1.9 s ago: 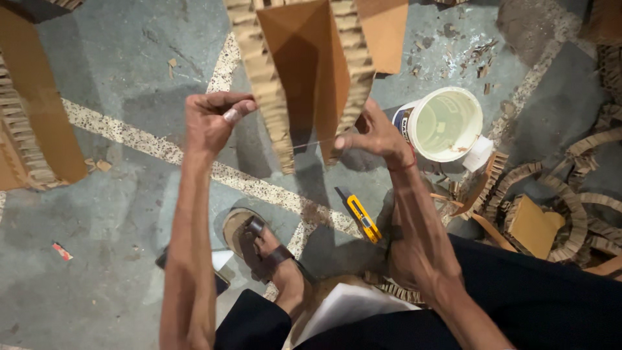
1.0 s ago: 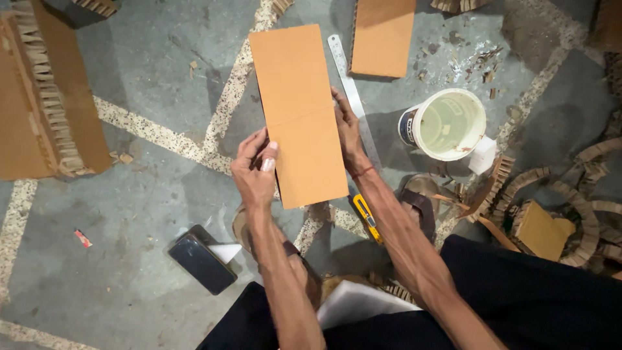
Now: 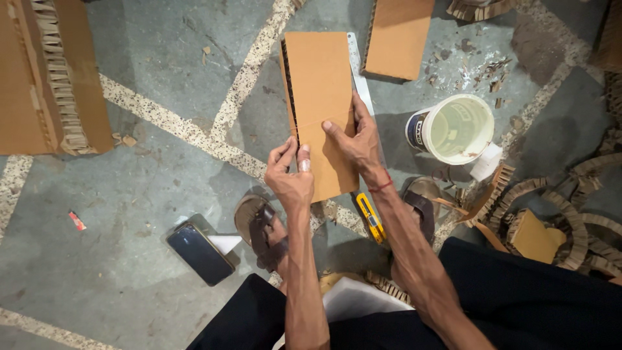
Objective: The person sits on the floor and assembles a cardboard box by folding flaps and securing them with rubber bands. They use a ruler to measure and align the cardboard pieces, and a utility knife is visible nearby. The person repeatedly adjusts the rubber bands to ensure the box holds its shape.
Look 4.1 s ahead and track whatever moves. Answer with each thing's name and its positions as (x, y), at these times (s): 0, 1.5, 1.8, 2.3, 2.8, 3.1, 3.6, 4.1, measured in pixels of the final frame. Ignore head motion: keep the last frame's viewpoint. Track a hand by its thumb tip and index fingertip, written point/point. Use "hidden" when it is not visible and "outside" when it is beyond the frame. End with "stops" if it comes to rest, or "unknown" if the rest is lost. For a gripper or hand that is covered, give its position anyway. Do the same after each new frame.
left hand: (305, 147)/(293, 137) (298, 144)/(290, 136) (301, 161)/(291, 155) (302, 171)/(292, 168) (301, 175)/(294, 172) (303, 174)/(295, 170) (302, 172)/(294, 166) (295, 95)/(280, 80)
right hand: (326, 124)/(345, 88) (313, 110)/(341, 76) (311, 109)/(340, 72) (311, 109)/(338, 75) (315, 114)/(356, 78) (319, 158)/(347, 134) (317, 155)/(348, 134) (314, 156)/(345, 127)

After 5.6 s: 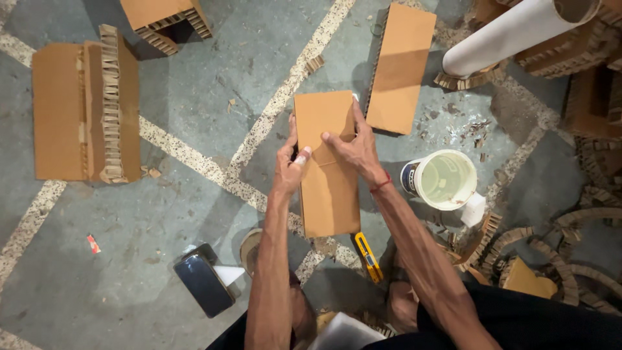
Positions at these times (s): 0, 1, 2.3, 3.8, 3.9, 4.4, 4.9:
left hand: (306, 149)/(298, 118) (304, 123)/(288, 95) (307, 127)/(295, 115) (309, 174)/(291, 159) (309, 174)/(292, 160) (305, 188)/(296, 181) (305, 208)/(305, 203)

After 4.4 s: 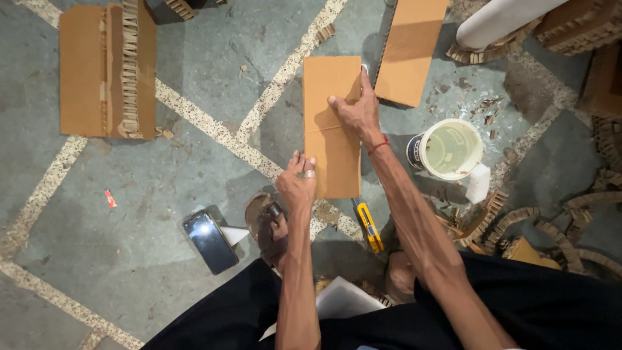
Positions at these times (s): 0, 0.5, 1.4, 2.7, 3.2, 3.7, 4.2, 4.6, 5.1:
left hand: (311, 162)/(303, 156) (311, 182)/(312, 178) (308, 192)/(303, 193) (291, 156)/(286, 145) (319, 165)/(304, 145) (316, 114)/(284, 98) (313, 105)/(290, 85) (306, 87)/(288, 69) (306, 80)/(287, 65)
right hand: (333, 99)/(361, 65) (333, 99)/(359, 67) (332, 100)/(358, 68) (359, 146)/(350, 139) (357, 140)/(354, 134) (354, 111)/(372, 85) (348, 82)/(357, 59) (346, 66)/(354, 50) (346, 69)/(354, 51)

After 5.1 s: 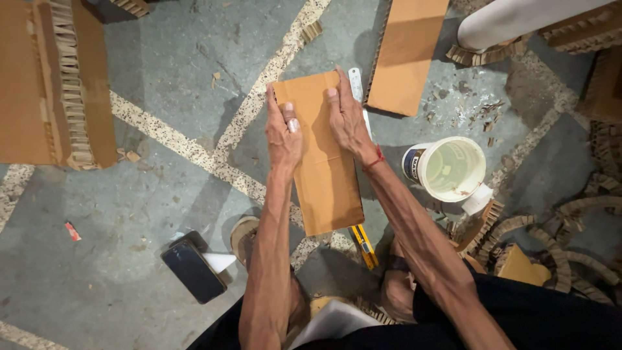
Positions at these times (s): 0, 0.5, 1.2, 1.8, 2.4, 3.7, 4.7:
folded brown honeycomb cardboard box: (319, 154) (317, 155) (317, 155) (320, 155) (320, 158) (328, 157) (335, 163)
left hand: (288, 103)/(266, 84) (321, 111)/(267, 85) (322, 113)/(266, 88) (325, 115)/(268, 92) (325, 118)/(270, 96) (361, 140)/(316, 100) (353, 135)/(309, 102)
right hand: (333, 91)/(341, 67) (331, 90)/(339, 68) (322, 72)/(334, 96) (335, 103)/(339, 104) (343, 146)/(349, 139) (361, 181)/(364, 162) (379, 230)/(377, 230)

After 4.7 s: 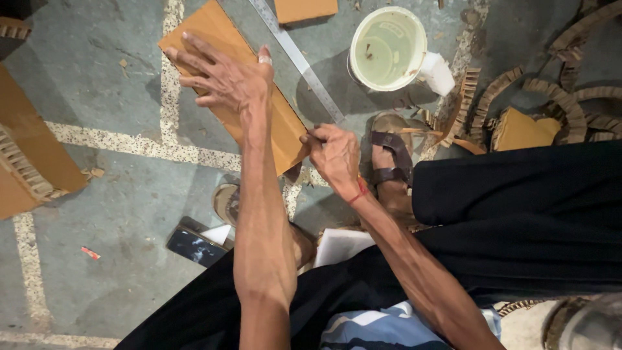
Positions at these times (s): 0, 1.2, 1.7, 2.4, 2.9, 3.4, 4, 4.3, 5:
folded brown honeycomb cardboard box: (238, 87) (237, 91) (236, 92) (235, 91) (226, 89) (227, 91) (224, 83) (214, 86) (205, 81)
left hand: (263, 51)/(182, 34) (260, 53)/(180, 36) (261, 53)/(180, 36) (183, 131)/(206, 110) (198, 129)/(184, 105) (219, 117)/(189, 103) (163, 53)/(134, 58) (162, 44)/(132, 41) (160, 42)/(128, 36)
right hand: (306, 137)/(308, 138) (278, 97)/(277, 88) (308, 151)/(308, 146) (291, 74)/(282, 82) (268, 80)/(264, 76) (265, 85)/(262, 80) (221, 4)/outside (185, 33)/outside (169, 29)/outside

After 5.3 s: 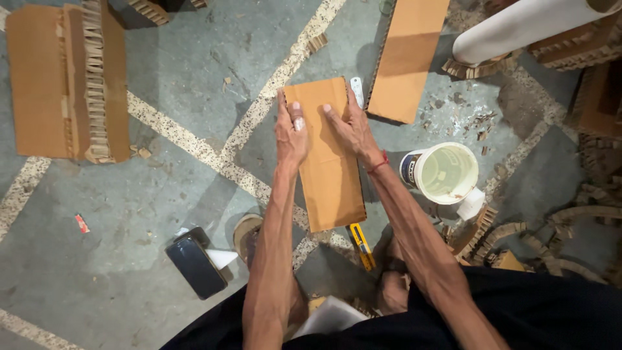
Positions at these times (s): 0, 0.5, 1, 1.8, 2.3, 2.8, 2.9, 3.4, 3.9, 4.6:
left hand: (296, 101)/(276, 86) (292, 101)/(278, 89) (289, 93)/(290, 93) (294, 101)/(277, 84) (294, 122)/(280, 102) (299, 145)/(286, 124) (300, 149)/(287, 127) (299, 157)/(286, 135) (307, 179)/(290, 153) (304, 240)/(292, 204)

